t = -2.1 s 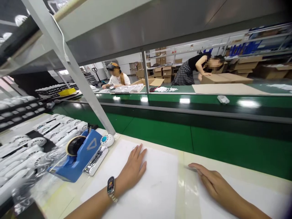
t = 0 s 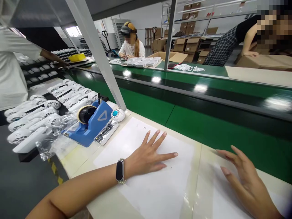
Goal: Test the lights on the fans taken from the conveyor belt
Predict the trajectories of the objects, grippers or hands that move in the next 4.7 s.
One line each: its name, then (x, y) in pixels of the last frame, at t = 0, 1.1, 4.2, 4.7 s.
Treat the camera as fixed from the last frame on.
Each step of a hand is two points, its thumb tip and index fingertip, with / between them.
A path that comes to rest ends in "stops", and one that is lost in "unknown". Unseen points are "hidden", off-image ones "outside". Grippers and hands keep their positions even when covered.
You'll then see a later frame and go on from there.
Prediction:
left hand: (165, 164)/(178, 154) (165, 174)/(171, 154) unknown

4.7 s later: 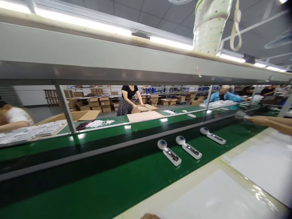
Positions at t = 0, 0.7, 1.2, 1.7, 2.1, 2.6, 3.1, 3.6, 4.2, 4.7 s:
white handheld fan with blue center: (169, 153) (169, 153) (169, 153) (169, 153) (139, 171) outside outside outside outside outside
white handheld fan with blue center: (189, 148) (189, 148) (189, 148) (169, 158) (183, 165) (158, 195) (123, 208) (125, 205) stops

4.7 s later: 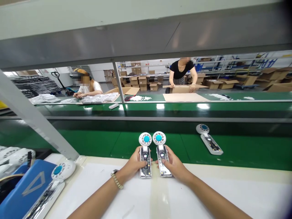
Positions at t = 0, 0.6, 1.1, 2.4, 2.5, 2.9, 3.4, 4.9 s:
white handheld fan with blue center: (146, 156) (145, 157) (145, 156) (67, 183) stops
white handheld fan with blue center: (162, 155) (162, 155) (162, 155) (83, 186) stops
white handheld fan with blue center: (209, 139) (209, 139) (209, 139) (166, 135) (165, 138) (165, 153) (159, 155) (158, 158)
right hand: (161, 158)/(162, 145) (161, 158)/(162, 146) (161, 158)/(162, 146) (158, 139)/(165, 129) (161, 139)/(165, 133) (160, 152)/(160, 148) (159, 156)/(157, 149) (157, 162)/(155, 152)

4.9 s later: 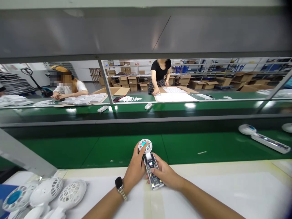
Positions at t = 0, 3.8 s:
white handheld fan with blue center: (151, 164) outside
white handheld fan with blue center: (264, 139) (162, 155)
right hand: (150, 168)/(148, 157) (160, 156)/(159, 147)

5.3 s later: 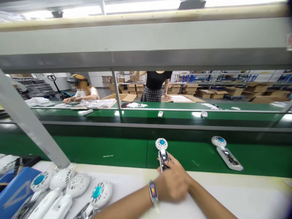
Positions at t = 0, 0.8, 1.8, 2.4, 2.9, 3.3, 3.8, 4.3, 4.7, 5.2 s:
white handheld fan with blue center: (163, 157) (164, 160) (136, 187) (102, 194) stops
white handheld fan with blue center: (227, 153) (227, 153) (227, 153) (227, 153) (173, 151) (176, 155) (173, 157) stops
left hand: (186, 198)/(184, 184) (154, 155)/(162, 142) unknown
right hand: (163, 160)/(162, 154) (162, 163)/(162, 153) (135, 197)/(139, 174) (144, 169)/(139, 160) (170, 154)/(175, 154) (171, 159)/(173, 154) (173, 159)/(171, 150) (173, 158)/(171, 149) (173, 161)/(171, 150) (173, 163)/(170, 152)

